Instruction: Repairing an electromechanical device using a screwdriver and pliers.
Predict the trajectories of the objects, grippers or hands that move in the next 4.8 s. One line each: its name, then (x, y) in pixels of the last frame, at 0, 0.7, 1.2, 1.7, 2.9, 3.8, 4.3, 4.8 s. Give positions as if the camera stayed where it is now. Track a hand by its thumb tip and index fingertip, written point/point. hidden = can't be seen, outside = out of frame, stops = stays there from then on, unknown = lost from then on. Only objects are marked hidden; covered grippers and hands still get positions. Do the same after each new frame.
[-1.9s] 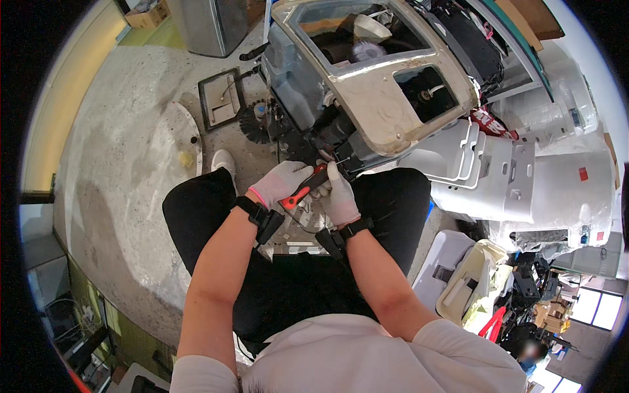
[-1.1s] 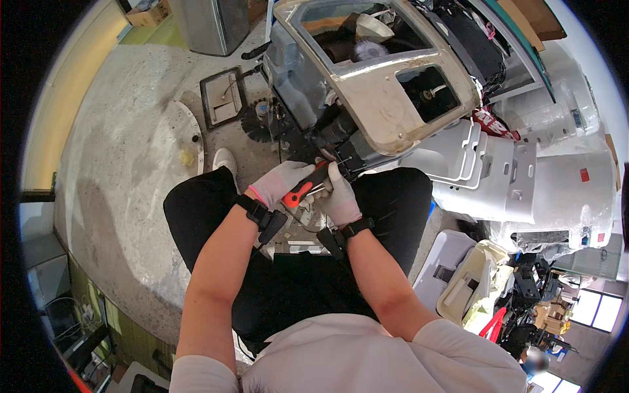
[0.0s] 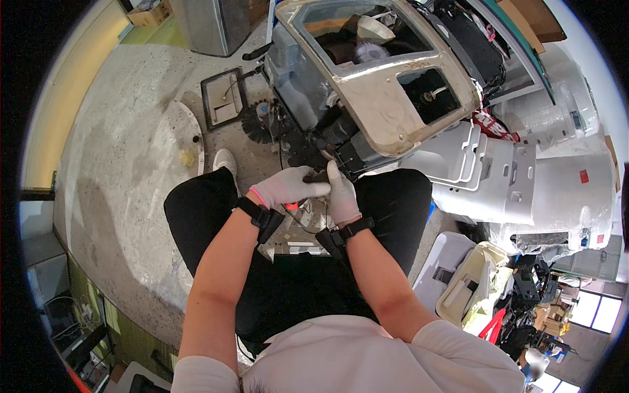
left hand: (326, 184)/(317, 184) (319, 166)/(315, 179) (320, 173)/(315, 183) (319, 168)/(313, 182) (326, 181)/(317, 187) (318, 176)/(312, 181) stops
right hand: (333, 161)/(320, 169) (337, 165)/(319, 170) (341, 163)/(332, 177) (334, 167)/(321, 167) (329, 167)/(318, 171) (339, 163)/(325, 159) (343, 162)/(331, 157) (343, 162)/(331, 159)

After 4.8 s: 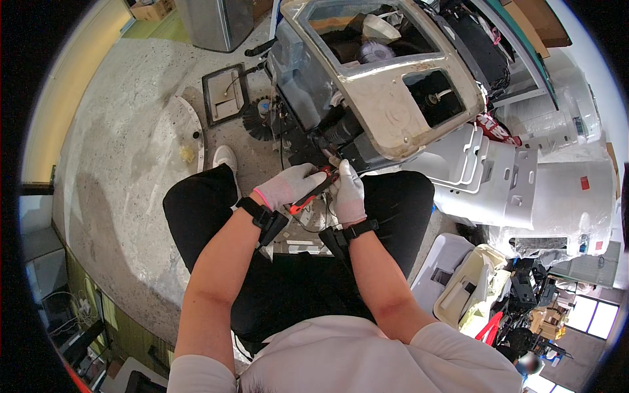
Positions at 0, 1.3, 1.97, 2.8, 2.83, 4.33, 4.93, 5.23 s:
left hand: (322, 175)/(314, 177) (322, 171)/(326, 172) (326, 194)/(314, 175) (327, 186)/(318, 178) (327, 191)/(316, 179) (323, 192)/(314, 179) (319, 197)/(310, 172) (318, 184)/(316, 177)
right hand: (344, 162)/(331, 158) (344, 166)/(324, 165) (332, 166)/(322, 170) (337, 163)/(323, 163) (336, 162)/(321, 161) (344, 164)/(327, 165) stops

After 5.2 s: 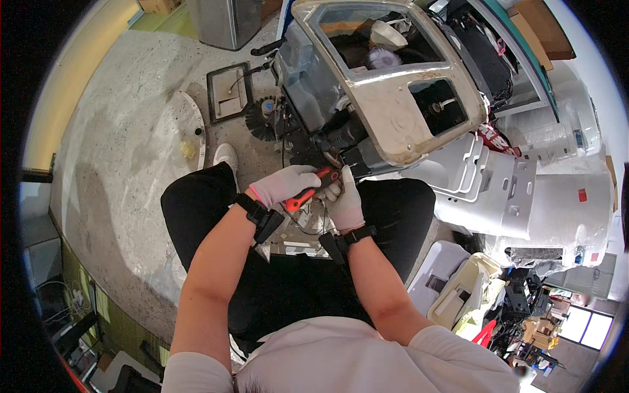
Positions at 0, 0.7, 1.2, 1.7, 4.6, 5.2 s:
red and black folding hex key set: (309, 191) (311, 193) (315, 188) (307, 193) (250, 164) (267, 166)
left hand: (320, 186)/(318, 180) (321, 172)/(322, 181) (326, 198)/(316, 177) (325, 181)/(321, 185) (255, 144)/(261, 148) (263, 146)/(268, 150)
right hand: (346, 172)/(329, 170) (343, 170)/(337, 183) (342, 169)/(336, 172) (339, 171)/(329, 179) (435, 241)/(426, 241) (433, 236)/(430, 232)

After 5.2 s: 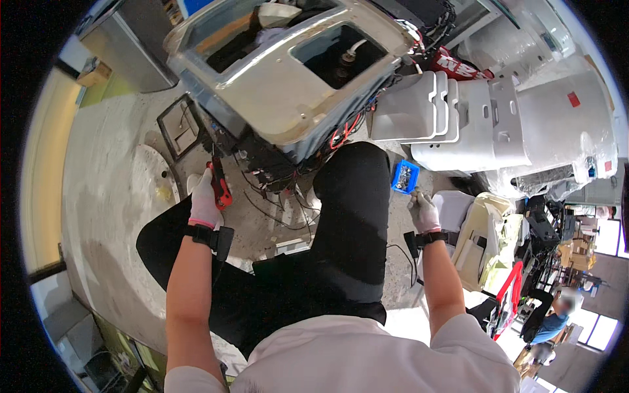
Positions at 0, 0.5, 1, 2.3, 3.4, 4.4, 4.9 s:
red and black folding hex key set: (219, 185) (218, 181) (230, 180) (236, 191) (162, 205) (128, 217) (168, 190)
small black cover plate: (278, 152) (278, 152) (278, 152) (272, 179) (199, 150) (189, 137) (189, 137)
left hand: (208, 169)/(214, 170) (205, 166)/(216, 169) (215, 162)/(230, 166) (245, 180)/(246, 179) (148, 190)/(156, 187) (121, 214)/(130, 201) (162, 170)/(172, 167)
right hand: (421, 192)/(417, 188) (303, 180)/(290, 181) (295, 169)/(304, 157) (289, 175)/(284, 175) (210, 163)/(209, 167) (201, 165)/(201, 167) (215, 187)/(215, 201)

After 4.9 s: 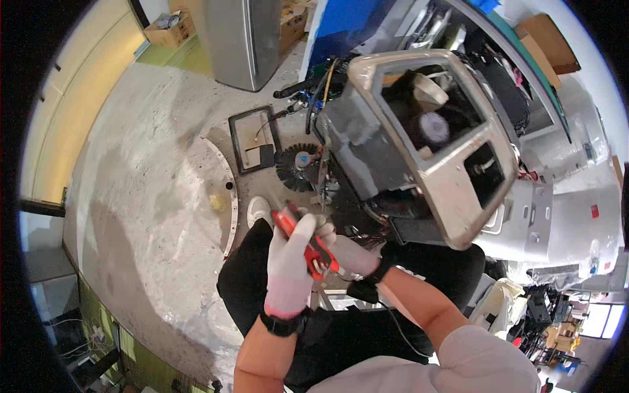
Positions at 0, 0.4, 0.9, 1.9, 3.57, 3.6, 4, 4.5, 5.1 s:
red and black folding hex key set: (306, 243) (386, 287) (346, 248) (369, 273) (413, 261) stops
left hand: (309, 220)/(312, 216) (407, 277)/(404, 274) (341, 221)/(352, 228) (378, 260)/(379, 260) (413, 259)/(413, 262) (412, 256)/(413, 258) (410, 252)/(409, 256) (420, 263)/(413, 256) (414, 260)/(407, 261)
right hand: (317, 236)/(303, 245) (410, 264)/(386, 261) (434, 253)/(418, 249) (402, 265)/(393, 259) (429, 265)/(422, 258) (428, 268)/(423, 259) (414, 278)/(427, 262) (408, 275)/(419, 261) (416, 273)/(417, 266)

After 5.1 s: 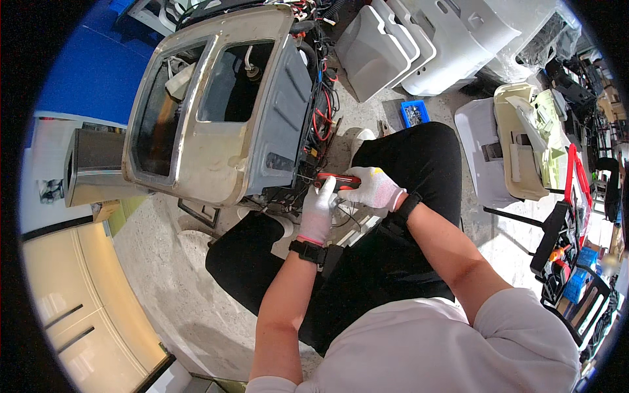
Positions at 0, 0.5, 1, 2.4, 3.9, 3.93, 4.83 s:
left hand: (332, 183)/(334, 185) (326, 179)/(328, 167) (333, 183)/(325, 173) (331, 187)/(325, 178) (310, 177)/(319, 175) stops
right hand: (342, 194)/(349, 180) (336, 192)/(348, 196) (335, 202)/(352, 192) (335, 202)/(348, 193) (342, 197)/(353, 181) stops

